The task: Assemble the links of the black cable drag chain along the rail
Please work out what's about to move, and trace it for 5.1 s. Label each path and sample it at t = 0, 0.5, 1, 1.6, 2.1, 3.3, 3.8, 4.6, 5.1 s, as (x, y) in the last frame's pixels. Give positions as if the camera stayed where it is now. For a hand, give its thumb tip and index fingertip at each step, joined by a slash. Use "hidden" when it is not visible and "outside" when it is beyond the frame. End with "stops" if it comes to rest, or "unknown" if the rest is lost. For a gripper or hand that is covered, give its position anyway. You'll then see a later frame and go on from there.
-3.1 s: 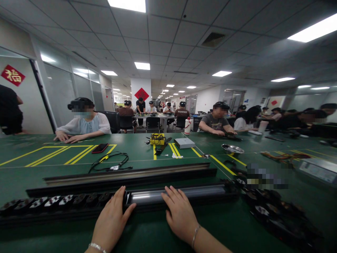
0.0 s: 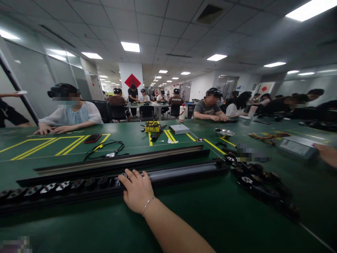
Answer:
black and silver chain link: (128, 175) (127, 176) (121, 179) (125, 177) (126, 178) stops
right hand: (122, 191)/(118, 176) (123, 191)/(119, 176) (126, 190)/(123, 172) (129, 186)/(129, 174) (130, 189)/(130, 174) (133, 190)/(132, 175) (137, 188)/(134, 175) (133, 190)/(135, 173) (133, 191)/(134, 173)

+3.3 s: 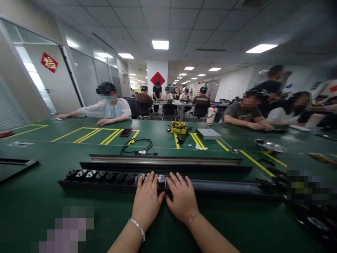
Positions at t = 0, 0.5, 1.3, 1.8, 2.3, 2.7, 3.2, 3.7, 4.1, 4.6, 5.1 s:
right hand: (167, 194)/(166, 178) (171, 192)/(167, 178) (167, 194)/(168, 176) (167, 194)/(167, 177) (168, 193)/(168, 176) (170, 193)/(171, 176) (174, 195)/(171, 179) (172, 194)/(172, 181) (173, 192)/(172, 177) (173, 193)/(173, 177) (184, 195)/(181, 176)

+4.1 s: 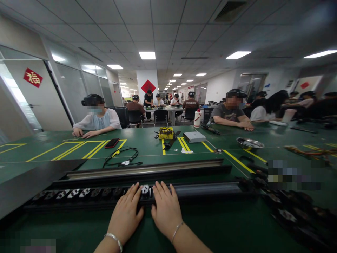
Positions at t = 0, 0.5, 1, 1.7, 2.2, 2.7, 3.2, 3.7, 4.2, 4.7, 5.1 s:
right hand: (151, 204)/(152, 187) (151, 205)/(152, 187) (163, 205)/(161, 185) (166, 205)/(163, 189) stops

